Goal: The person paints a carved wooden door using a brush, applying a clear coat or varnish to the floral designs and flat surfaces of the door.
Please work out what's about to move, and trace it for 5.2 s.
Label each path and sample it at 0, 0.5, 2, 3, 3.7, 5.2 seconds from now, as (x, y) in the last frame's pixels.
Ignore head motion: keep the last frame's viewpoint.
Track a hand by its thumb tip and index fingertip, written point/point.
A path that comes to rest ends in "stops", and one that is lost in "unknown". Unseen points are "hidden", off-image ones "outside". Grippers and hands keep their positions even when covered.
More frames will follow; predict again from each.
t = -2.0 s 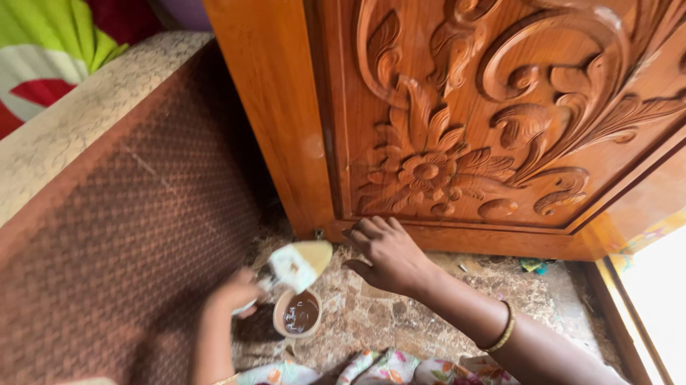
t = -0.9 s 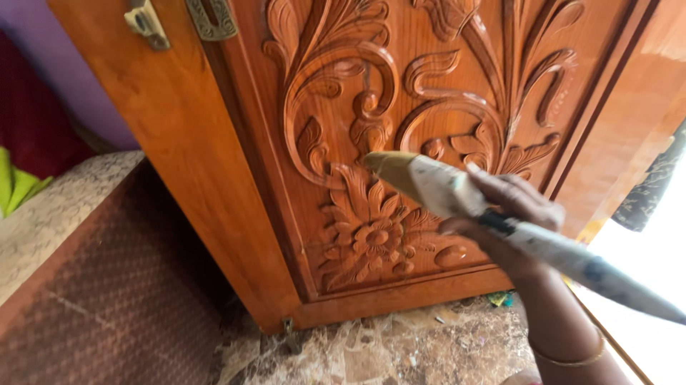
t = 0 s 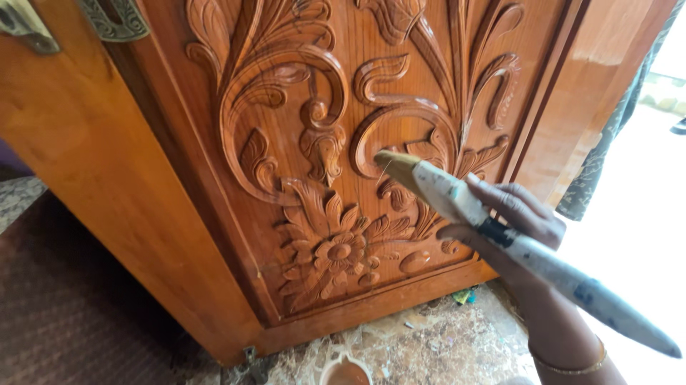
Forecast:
wide paintbrush with white handle: (493, 229) (455, 238) (382, 275) (416, 195) (402, 130) (309, 163)
left hand: (321, 341)/(328, 352) (312, 324)/(316, 334) (334, 256)/(359, 255) (214, 234)/(266, 212) (197, 234)/(245, 213) (203, 234)/(250, 217)
right hand: (441, 234)/(470, 177) (410, 246)/(433, 189) (371, 285)/(365, 251) (361, 168)/(389, 142) (350, 111)/(382, 108) (284, 144)/(292, 110)

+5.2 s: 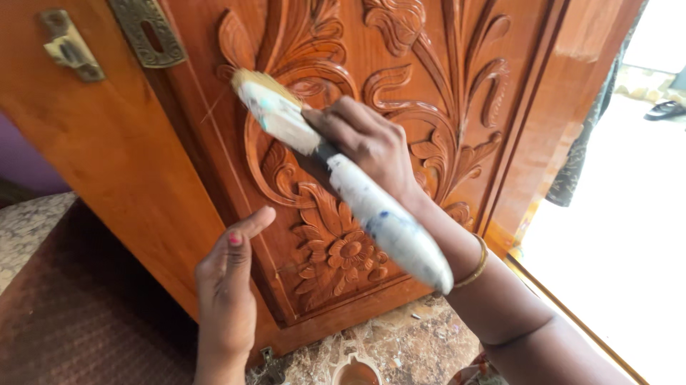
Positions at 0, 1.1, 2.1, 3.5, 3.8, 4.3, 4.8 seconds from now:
wide paintbrush with white handle: (324, 160) (334, 65) (413, 20) (409, 54) (477, 8) (378, 98) (380, 110)
left hand: (233, 233)/(268, 217) (208, 236)/(240, 226) (199, 227)/(237, 208) (195, 229)/(237, 208) (198, 231)/(241, 209) (204, 228)/(245, 209) (205, 229)/(246, 210)
right hand: (299, 145)/(307, 113) (315, 61)/(333, 37) (348, 5)/(375, 13) (350, 71)/(373, 51) outside (335, 87)/(349, 59) (343, 96)/(360, 76)

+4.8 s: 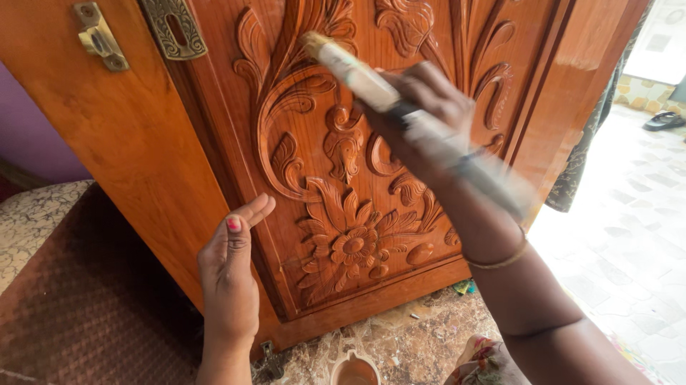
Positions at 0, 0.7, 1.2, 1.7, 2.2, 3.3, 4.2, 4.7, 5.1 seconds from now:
wide paintbrush with white handle: (402, 112) (508, 58) (544, 30) (534, 33) (526, 48) (343, 146) (305, 184) (336, 42) (336, 99)
left hand: (230, 216)/(266, 201) (226, 215)/(264, 199) (221, 218)/(260, 199) (222, 216)/(262, 199) (220, 219)/(261, 202) (222, 214)/(256, 194) (286, 218)/(242, 181) (276, 219)/(233, 181) (275, 219)/(231, 180)
right hand: (367, 97)/(385, 79) (444, 49)/(477, 29) (494, 12)/outside (478, 16)/outside (470, 36)/(505, 21) (321, 136)/(332, 116) (293, 177)/(287, 143) (282, 48)/(284, 46) (289, 98)/(310, 83)

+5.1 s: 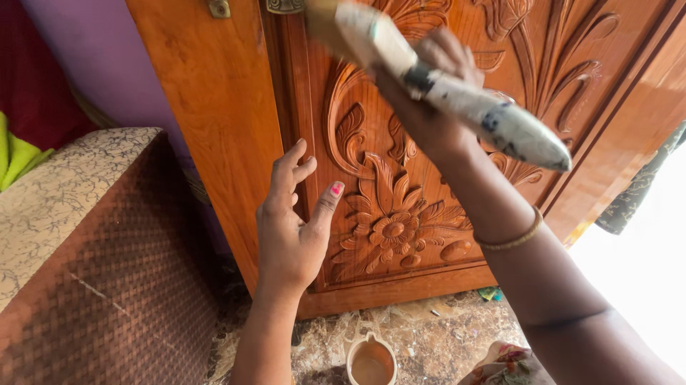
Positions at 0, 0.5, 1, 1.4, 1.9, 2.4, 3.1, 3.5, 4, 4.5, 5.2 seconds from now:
wide paintbrush with white handle: (418, 79) (415, 44) (376, 181) (359, 201) (306, 89) (320, 115) (372, 33) (334, 50) (308, 31) (320, 36) (312, 130)
left hand: (339, 186)/(302, 142) (342, 186)/(304, 145) (374, 214)/(364, 166) (374, 207)/(369, 179) (299, 116)/(301, 6) (317, 178)/(322, 82) (349, 32)/(351, 16) (322, 102)/(346, 21) (312, 55)/(307, 13) (322, 59)/(329, 7) (317, 67)/(327, 19)
right hand: (373, 71)/(394, 60) (379, 60)/(392, 39) (356, 187)/(357, 133) (393, 235)/(378, 188) (443, 227)/(439, 191) (451, 226)/(447, 197) (456, 226)/(452, 197) (455, 227)/(451, 199) stops

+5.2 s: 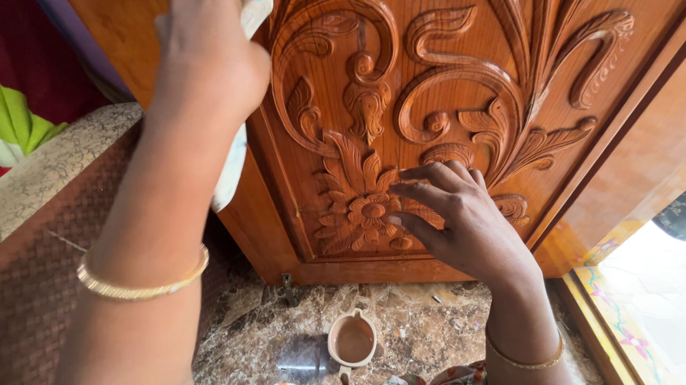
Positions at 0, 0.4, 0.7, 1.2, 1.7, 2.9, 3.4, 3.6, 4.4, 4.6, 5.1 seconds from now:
wide paintbrush with white handle: (238, 107) (256, 111) (297, 209) (192, 109) (276, 138) (320, 183) (376, 113) (424, 125) (384, 106) (422, 112) (254, 111)
left hand: (235, 39)/outside (262, 142)/(255, 70) (290, 238)/(290, 184) (244, 121)/(245, 92) (263, 162)/(271, 126) (317, 192)/(325, 160) (385, 110)/(362, 86) (434, 122)/(413, 99) (393, 83)/(376, 47) (430, 101)/(416, 78) (270, 86)/(271, 86)
right hand: (395, 220)/(396, 190) (398, 220)/(398, 190) (398, 222)/(397, 191) (397, 219)/(395, 187) (397, 224)/(394, 193) (403, 229)/(398, 197) (409, 233)/(403, 201) (416, 242)/(411, 220) (408, 234)/(406, 203) (408, 240)/(417, 221) (405, 235)/(408, 203)

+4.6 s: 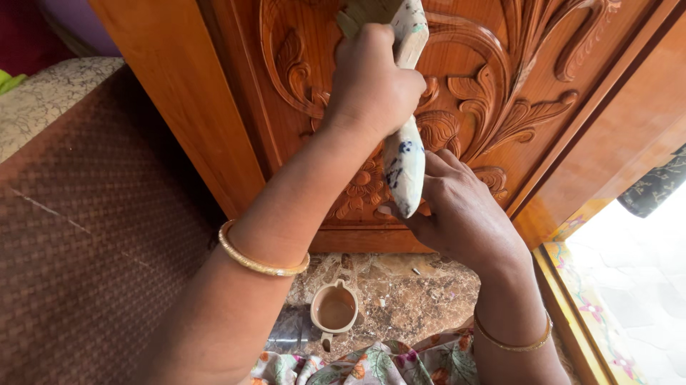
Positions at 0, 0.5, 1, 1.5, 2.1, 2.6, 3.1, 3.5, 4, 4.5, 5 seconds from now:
wide paintbrush with white handle: (405, 86) (229, 76) (339, 135) (309, 104) (347, 164) (316, 99) (346, 170) (357, 95) (346, 141) (307, 88) (313, 172)
left hand: (414, 74)/(400, 49) (246, 49)/(248, 49) (349, 146)/(349, 118) (328, 104)/(329, 71) (347, 178)/(351, 144) (345, 85)/(340, 60) (354, 189)/(346, 145) (367, 122)/(368, 65) (350, 174)/(356, 150) (310, 95)/(313, 59) (312, 186)/(314, 147)
right hand: (388, 214)/(398, 196) (386, 209)/(389, 177) (390, 209)/(390, 179) (391, 205)/(392, 172) (397, 205)/(395, 172) (395, 201)/(395, 169) (398, 206)/(398, 172) (397, 204)/(395, 172) (400, 207)/(399, 172) (395, 205)/(398, 170) (392, 204)/(397, 171)

